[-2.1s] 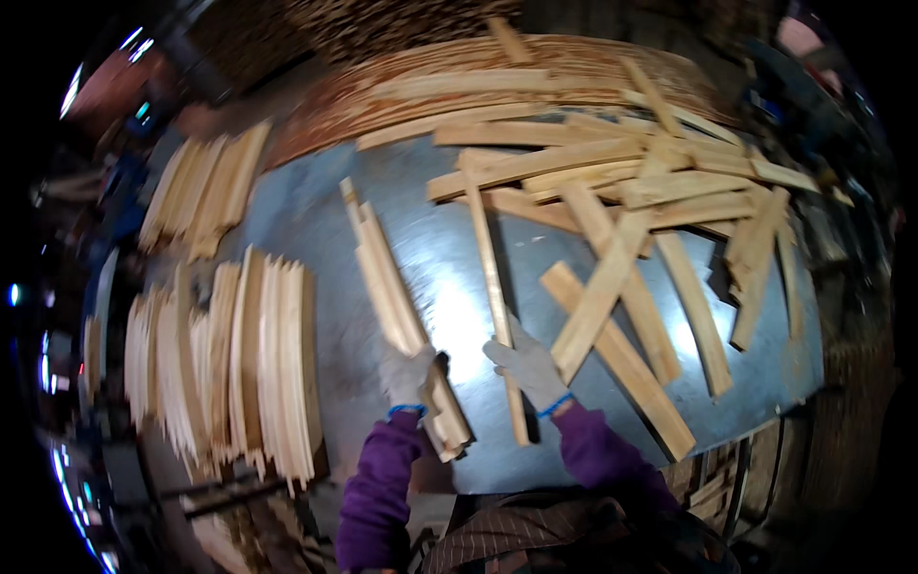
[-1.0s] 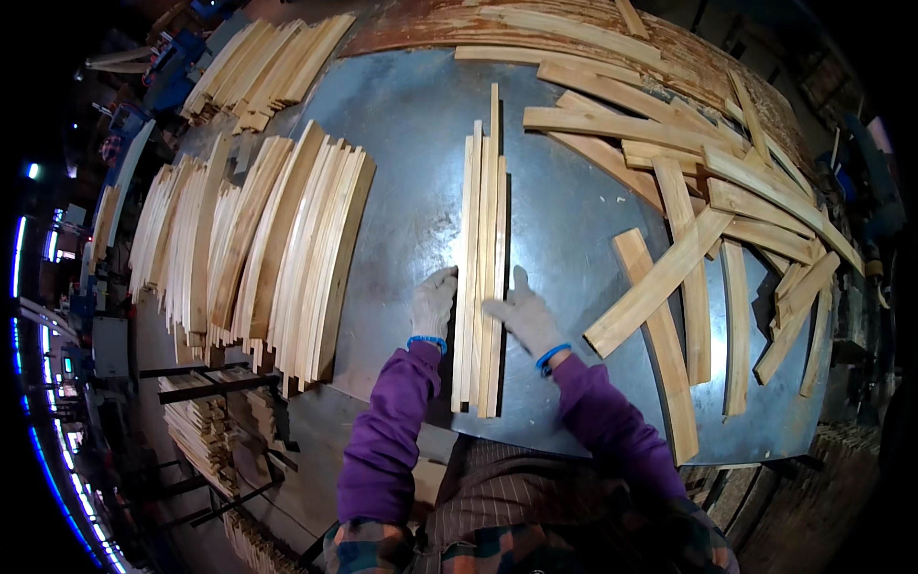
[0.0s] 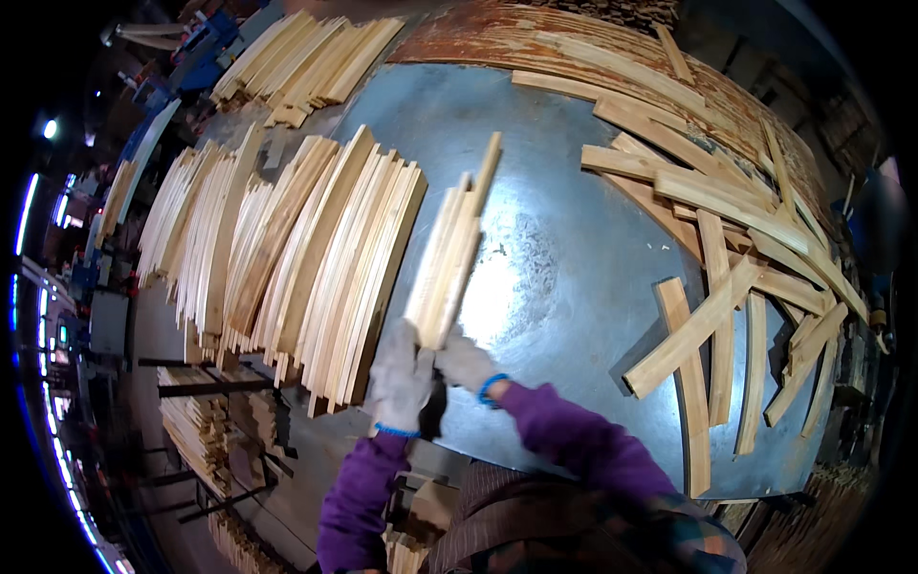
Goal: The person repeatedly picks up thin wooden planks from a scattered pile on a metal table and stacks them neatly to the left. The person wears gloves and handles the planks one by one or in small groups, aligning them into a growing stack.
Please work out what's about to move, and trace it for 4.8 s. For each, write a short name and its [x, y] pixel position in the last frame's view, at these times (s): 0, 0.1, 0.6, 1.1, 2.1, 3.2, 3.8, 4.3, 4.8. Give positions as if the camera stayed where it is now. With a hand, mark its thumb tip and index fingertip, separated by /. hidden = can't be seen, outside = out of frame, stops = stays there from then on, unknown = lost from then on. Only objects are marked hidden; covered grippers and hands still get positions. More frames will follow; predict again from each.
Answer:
bundle of wooden planks: [438, 294] [411, 273] [463, 262] stops
thin wooden plank: [452, 301] [422, 297] hidden hidden hidden hidden hidden hidden hidden
bundle of wooden planks: hidden hidden hidden [658, 176] [554, 252] [599, 251] [617, 284] [553, 270] [548, 243]
long wooden plank: hidden hidden [772, 222] [748, 189] [746, 218] hidden hidden hidden hidden
knotty wooden plank: [699, 326] [699, 326] [699, 326] [699, 326] [710, 315] [611, 245] hidden hidden hidden
flat wooden plank: [720, 316] [720, 316] [720, 316] [720, 316] [720, 316] [720, 316] [720, 316] [677, 277] [614, 279]
left hand: [428, 351]/[411, 329] [414, 349]/[394, 325] [572, 226]/[551, 173] [592, 199]/[586, 166] [550, 287]/[532, 280] [555, 336]/[523, 302] [588, 360]/[551, 322] [540, 357]/[501, 327] [542, 326]/[496, 296]
right hand: [425, 357]/[441, 343] [406, 347]/[419, 337] [697, 216]/[704, 176] [749, 216]/[756, 188] [698, 287]/[732, 295] [709, 171]/[709, 144] [596, 322]/[605, 316] [679, 283]/[677, 279] [602, 270]/[594, 267]

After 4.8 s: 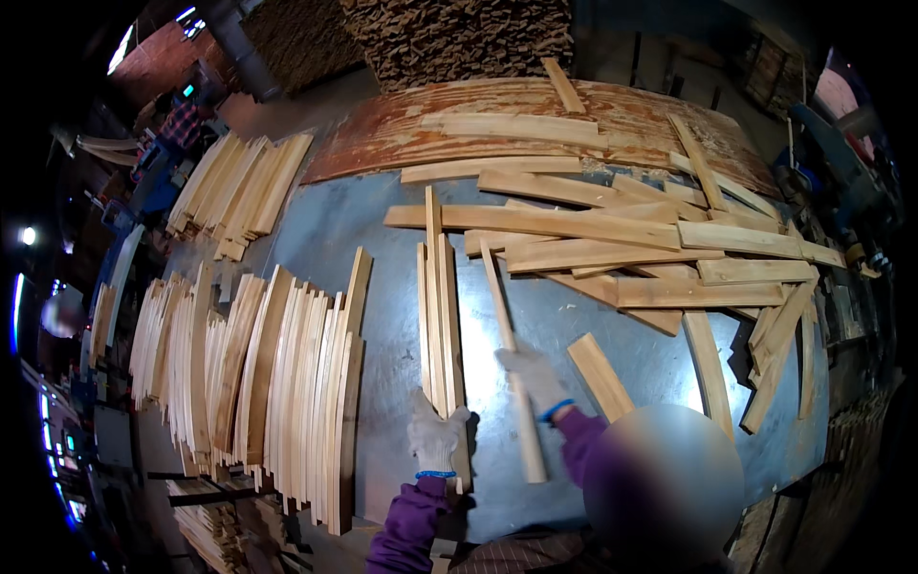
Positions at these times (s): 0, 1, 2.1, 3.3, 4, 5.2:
bundle of wooden planks: [443, 342] [452, 380] [426, 401] [357, 393] stops
flat wooden plank: [512, 359] [463, 377] hidden hidden hidden hidden
bundle of wooden planks: hidden hidden hidden [550, 306] [457, 313] [465, 381]
left hand: [460, 414]/[415, 395] [472, 457]/[435, 425] [384, 422]/[389, 414] [495, 373]/[485, 360] [484, 327]/[486, 320] [468, 375]/[456, 386]
right hand: [496, 354]/[499, 349] [433, 221]/[445, 201] [413, 432]/[426, 420] [572, 358]/[574, 330] [492, 181]/[491, 171] [467, 462]/[483, 414]

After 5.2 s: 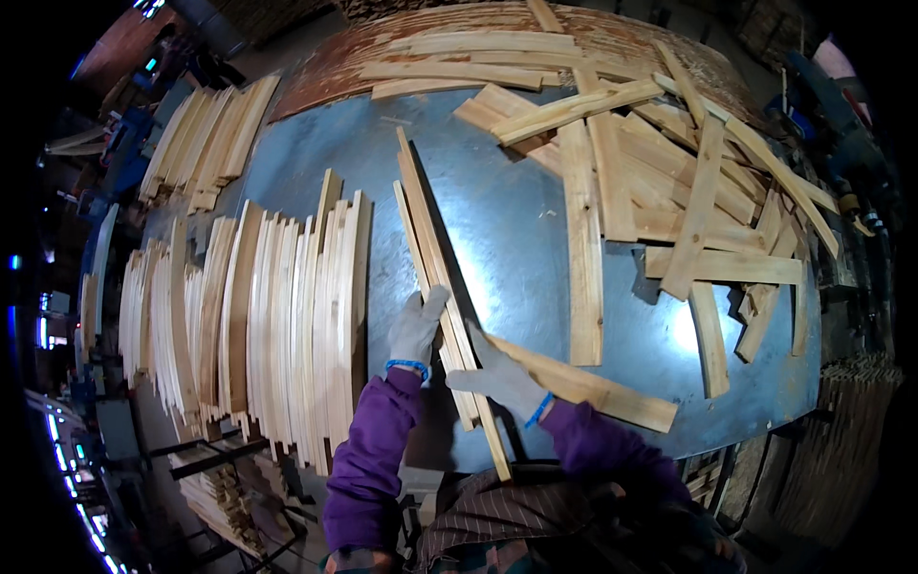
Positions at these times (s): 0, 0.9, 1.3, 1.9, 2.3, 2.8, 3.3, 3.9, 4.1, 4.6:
bundle of wooden planks: [442, 294] [438, 277] [437, 250] [429, 241] [438, 243] [438, 267] [442, 257] [440, 256] [436, 263] [442, 259]
brownish wooden plank: [574, 385] [485, 273] [454, 231] hidden hidden hidden hidden hidden hidden hidden
wide wooden plank: [577, 109] [577, 109] [564, 102] [512, 21] [513, 157] [529, 279] [542, 264] [564, 256] [520, 253] [482, 276]
left hand: [445, 287]/[434, 302] [453, 300]/[410, 284] [464, 314]/[401, 287] [463, 321]/[399, 293] [469, 303]/[406, 279] [467, 301]/[411, 280] [469, 299]/[407, 276] [469, 297]/[408, 276] [468, 297]/[410, 273] [478, 292]/[411, 276]
right hand: [448, 383]/[464, 330] [468, 251]/[480, 240] [561, 102]/[551, 91] [557, 61]/[556, 34] [519, 171]/[498, 184] [540, 297]/[512, 299] [559, 343]/[521, 318] [556, 362]/[544, 311] [515, 298]/[547, 267] [479, 276]/[493, 278]

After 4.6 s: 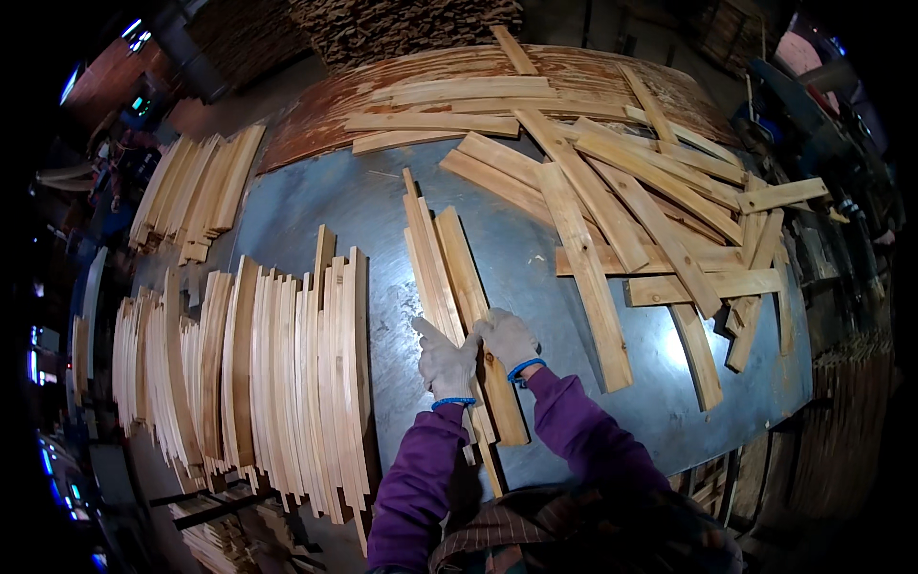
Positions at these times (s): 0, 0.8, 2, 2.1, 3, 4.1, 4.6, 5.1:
bundle of wooden planks: [442, 309] [443, 337] [428, 349] [427, 348] [422, 352] [422, 340] [430, 329] [402, 355]
wide wooden plank: [480, 323] [457, 331] hidden hidden hidden hidden hidden hidden
left hand: [478, 338]/[413, 326] [445, 329]/[430, 315] [421, 366]/[389, 360] [426, 365]/[390, 356] [406, 384]/[403, 365] [438, 368]/[394, 361] [451, 359]/[400, 350] [412, 396]/[385, 389]
right hand: [479, 323]/[491, 323] [456, 351]/[460, 342] [416, 366]/[441, 356] [416, 365]/[440, 356] [438, 353]/[451, 354] [448, 364]/[446, 357] [458, 383]/[444, 374] [421, 407]/[432, 399]

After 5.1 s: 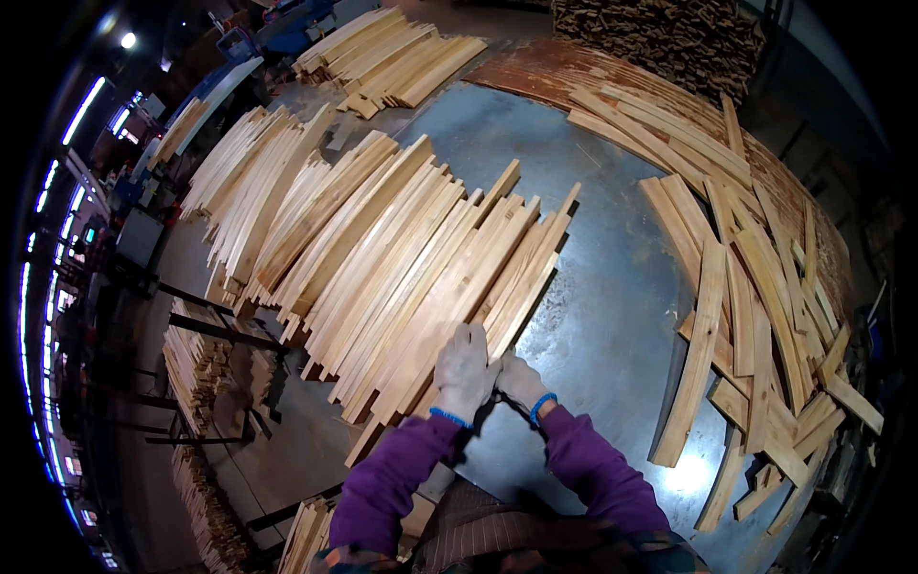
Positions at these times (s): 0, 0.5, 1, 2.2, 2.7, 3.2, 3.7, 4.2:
bundle of wooden planks: [502, 316] [484, 312] [478, 275] stops
bundle of wooden planks: hidden hidden [676, 342] [646, 297] [565, 314] [561, 326] [580, 345] [573, 340]
pale wooden plank: hidden hidden hidden [709, 290] [708, 264] [711, 235] [585, 357] hidden
pair of wooden planks: hidden hidden hidden [761, 417] [761, 417] [761, 417] [761, 417] [754, 398]
left hand: [497, 357]/[479, 336] [476, 378]/[462, 339] [668, 322]/[652, 316] [658, 260]/[650, 267] [588, 287]/[571, 271] [570, 348]/[541, 317] [600, 340]/[562, 297] [589, 333]/[553, 293]
right hand: [495, 371]/[505, 371] [482, 371]/[483, 348] [666, 350]/[694, 335] [708, 249]/[720, 245] [711, 356]/[738, 337] [700, 277]/[718, 267] [650, 389]/[668, 360] [753, 410]/[765, 386]

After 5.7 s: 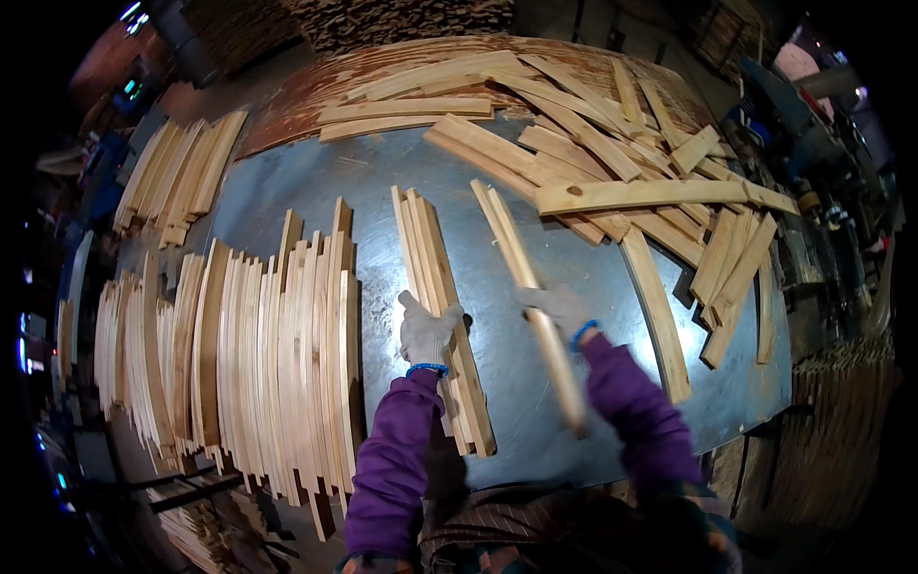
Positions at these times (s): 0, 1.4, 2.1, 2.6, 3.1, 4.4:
bundle of wooden planks: [442, 316] [481, 337] [451, 346] [296, 367] [281, 366] [266, 364]
wooden plank with dark knot: [667, 194] [667, 194] [667, 194] [667, 194] [530, 204] [477, 296]
left hand: [460, 311]/[409, 305] [464, 350]/[459, 336] [473, 377]/[432, 377] [311, 401]/[271, 384] [292, 400]/[243, 391] [301, 422]/[272, 407]
right hand: [519, 294]/[523, 294] [493, 345]/[488, 331] [463, 368]/[473, 355] [299, 400]/[319, 373] [441, 259]/[436, 215] [452, 269]/[466, 282]

